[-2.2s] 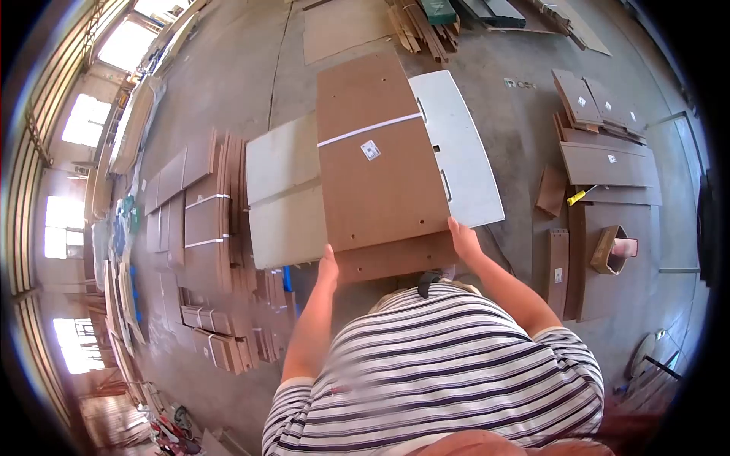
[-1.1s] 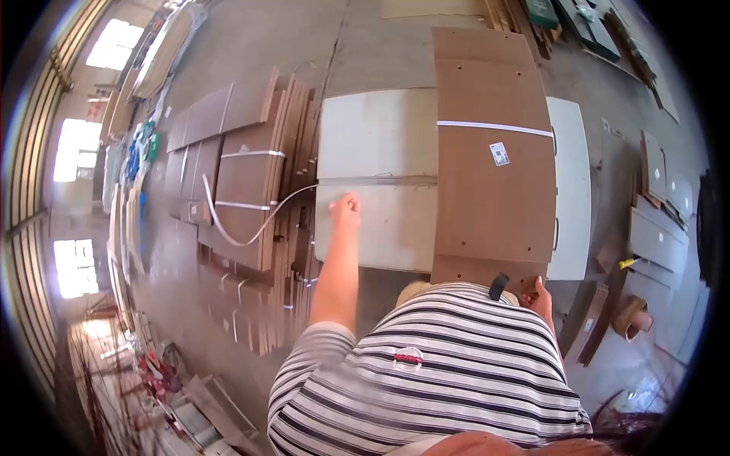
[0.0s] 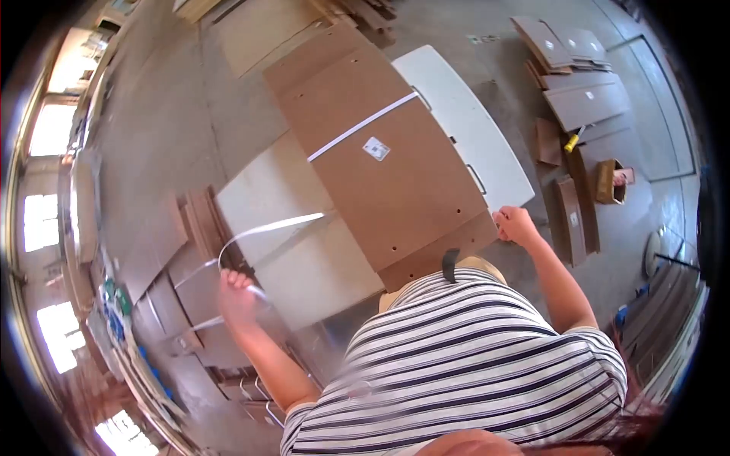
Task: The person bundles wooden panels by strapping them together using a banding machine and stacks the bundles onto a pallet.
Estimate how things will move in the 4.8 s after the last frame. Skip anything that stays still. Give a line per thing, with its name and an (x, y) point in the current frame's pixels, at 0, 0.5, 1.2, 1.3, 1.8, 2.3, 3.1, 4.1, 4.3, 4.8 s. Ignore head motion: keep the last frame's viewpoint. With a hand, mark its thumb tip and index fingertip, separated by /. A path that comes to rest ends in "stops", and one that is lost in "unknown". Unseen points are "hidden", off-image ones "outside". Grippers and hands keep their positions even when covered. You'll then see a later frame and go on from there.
large brown panel bundle: (379, 160) (379, 160) (379, 160) (379, 160) (379, 160) (379, 160) (372, 156) (369, 157) (356, 158) (365, 155)
white plastic strap: (234, 239) (367, 327) (350, 183) (349, 191) (329, 212) (495, 215) (391, 171) stops
left hand: (222, 273)/(228, 276) (424, 195)/(420, 180) outside/(178, 249) outside/(149, 282) outside/(187, 278) (357, 438)/(248, 240) (384, 270)/(371, 266) (379, 248)/(368, 250) (377, 253)/(366, 255) (369, 258)/(364, 265)
right hand: (495, 216)/(496, 227) (437, 241)/(438, 181) (498, 122)/(492, 116) (499, 122)/(495, 117) (459, 136)/(451, 131) (489, 160)/(491, 149) (487, 222)/(491, 219) (484, 215)/(484, 215) (508, 201)/(506, 206) (618, 156)/(626, 150)

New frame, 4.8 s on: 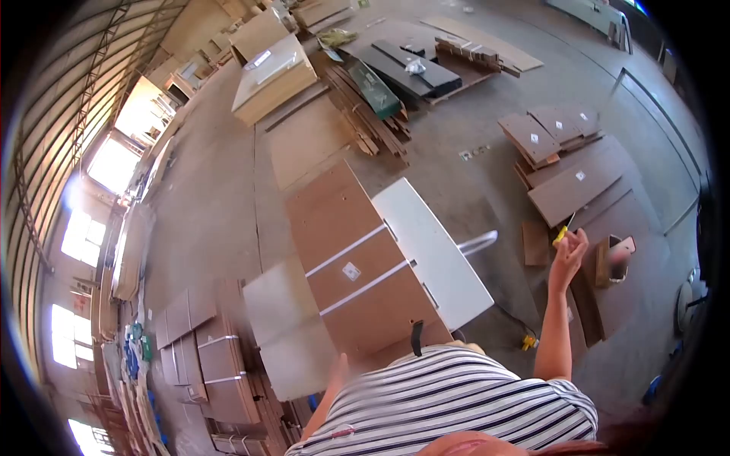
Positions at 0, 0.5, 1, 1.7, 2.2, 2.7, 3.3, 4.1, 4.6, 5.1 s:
large brown panel bundle: (357, 274) (357, 272) (360, 272) (358, 275) (361, 279) (322, 323) (240, 344) (199, 372) (196, 355) (196, 358)
white plastic strap: (364, 287) (364, 287) (367, 286) (359, 284) (366, 291) (316, 344) (230, 367) (182, 377) (177, 361) (173, 362)
left hand: (343, 354)/(342, 359) (345, 356)/(344, 360) (347, 353)/(344, 353) (332, 335)/(339, 341) (331, 334)/(343, 343) (284, 381)/(302, 389) (232, 404)/(247, 406) (191, 395)/(203, 397) (191, 377)/(191, 381) (201, 386)/(194, 390)
right hand: (565, 240)/(577, 229) (568, 213)/(592, 197) (448, 319)/(457, 321) (444, 330)/(450, 331) (448, 277)/(448, 278) (369, 308)/(381, 309) (233, 326)/(245, 329) (196, 356)/(198, 344) (202, 360)/(200, 346) (215, 367)/(203, 353)

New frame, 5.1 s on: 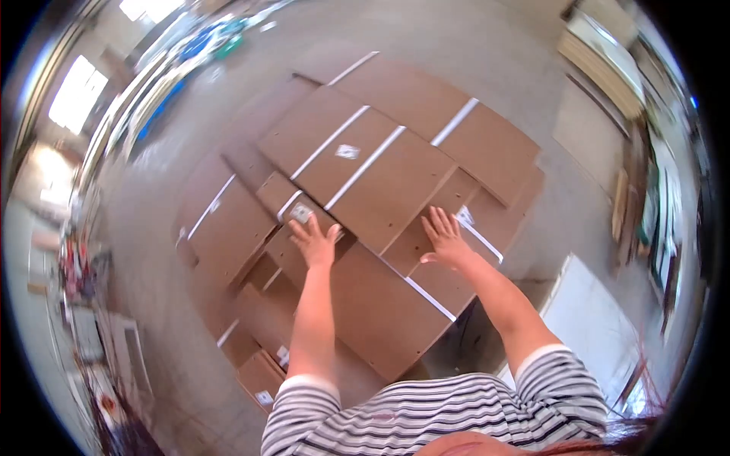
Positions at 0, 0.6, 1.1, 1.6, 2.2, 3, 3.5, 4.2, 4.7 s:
large brown panel bundle: (351, 162) (380, 149) stops
white plastic strap: (365, 168) (397, 198) hidden hidden hidden hidden hidden hidden hidden
left hand: (335, 227)/(308, 214) (460, 402)/(470, 388) (520, 440)/(537, 434) (536, 439)/(548, 435) (562, 435)/(578, 421) (557, 408)/(564, 399) (583, 419)/(589, 406) (589, 420)/(603, 396) (592, 421)/(605, 398)
right hand: (423, 260)/(426, 217) (493, 399)/(493, 383) outside unknown

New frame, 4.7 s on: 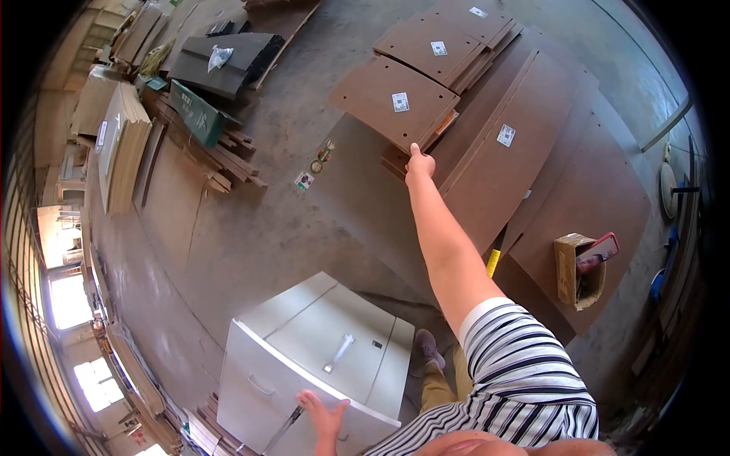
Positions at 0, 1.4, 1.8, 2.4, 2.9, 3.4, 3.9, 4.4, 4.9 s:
small brown panel with orange sticker: (396, 103) (280, 453) (289, 444) (274, 419) stops
stack of small brown panels: (433, 49) (433, 49) (433, 49) (433, 49) (433, 49) (431, 49) (436, 53) (451, 245) outside
left hand: (348, 404)/(304, 393) outside/(277, 454) outside/(279, 445) (311, 405)/(287, 395) (327, 387)/(286, 371) (325, 394)/(283, 375) (327, 390)/(286, 373) (330, 382)/(295, 368) outside/(310, 454)
right hand: (412, 145)/(418, 156) (420, 451)/(424, 440) (414, 449)/(417, 442) (442, 404)/(445, 401) (476, 143)/(481, 165) (443, 78)/(470, 92) (461, 82)/(463, 83) (496, 288)/(494, 272) outside

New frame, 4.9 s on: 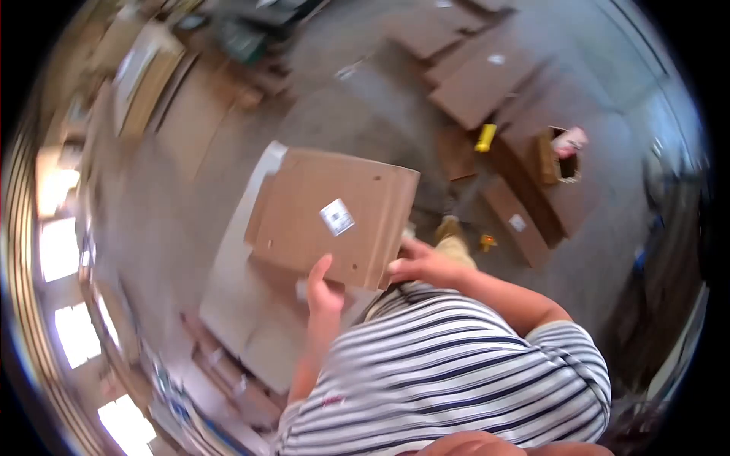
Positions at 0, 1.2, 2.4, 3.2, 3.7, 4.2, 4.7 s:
small brown panel with orange sticker: (285, 280) hidden (286, 261) (295, 281) (335, 280) (324, 262) (297, 280)
stack of small brown panels: (331, 217) (296, 277) (286, 313) (265, 333) (267, 324) (279, 291) (268, 285)
left hand: (323, 259)/(331, 247) (292, 308)/(291, 309) (276, 333)/(291, 331) (258, 353)/(273, 355) (260, 345)/(269, 340) (271, 314)/(283, 312) (281, 307)/(283, 305)
right hand: (397, 262)/(390, 248) (383, 253)/(383, 249) (330, 290)/(326, 274) (340, 293)/(336, 290) (375, 301)/(387, 298) (381, 288)/(392, 291) (342, 285)/(351, 286)

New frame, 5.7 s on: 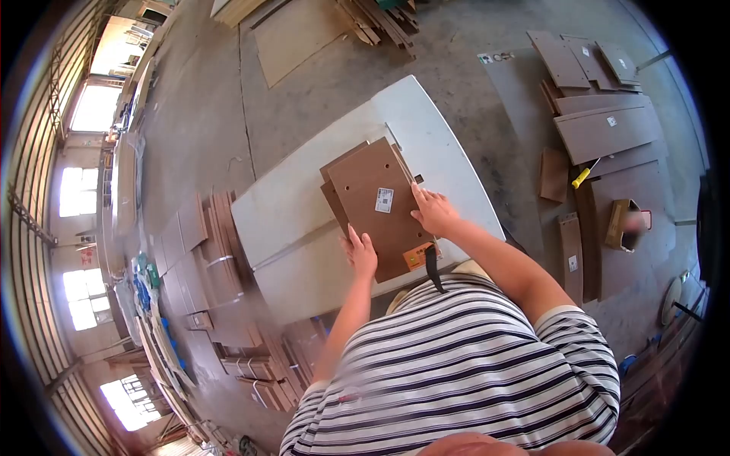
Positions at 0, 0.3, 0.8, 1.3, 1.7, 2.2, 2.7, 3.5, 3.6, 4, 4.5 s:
stack of small brown panels: (339, 196) (341, 196) (342, 199) (345, 217) stops
white plastic strap: hidden hidden hidden (281, 253) (301, 248) (199, 172) (270, 225) (263, 243) (262, 255) (325, 220) (392, 216)
left hand: (365, 234)/(346, 227) (369, 234)/(352, 224) (368, 236)/(355, 230) (311, 248)/(312, 249) (258, 266)/(248, 271) (276, 239)/(281, 226) (153, 301)/(128, 286) (137, 315)/(122, 298) (141, 314)/(127, 297) (230, 271)/(223, 261) (347, 253)/(337, 258)
right hand: (415, 212)/(418, 183) (420, 218)/(423, 188) (422, 218)/(420, 188) (430, 215)/(432, 183) (465, 241)/(473, 216) (337, 243)/(321, 229) (471, 140)/(465, 133) (430, 172)/(427, 166) (426, 175)/(424, 168) (447, 202)/(453, 195) (441, 250)/(448, 252)

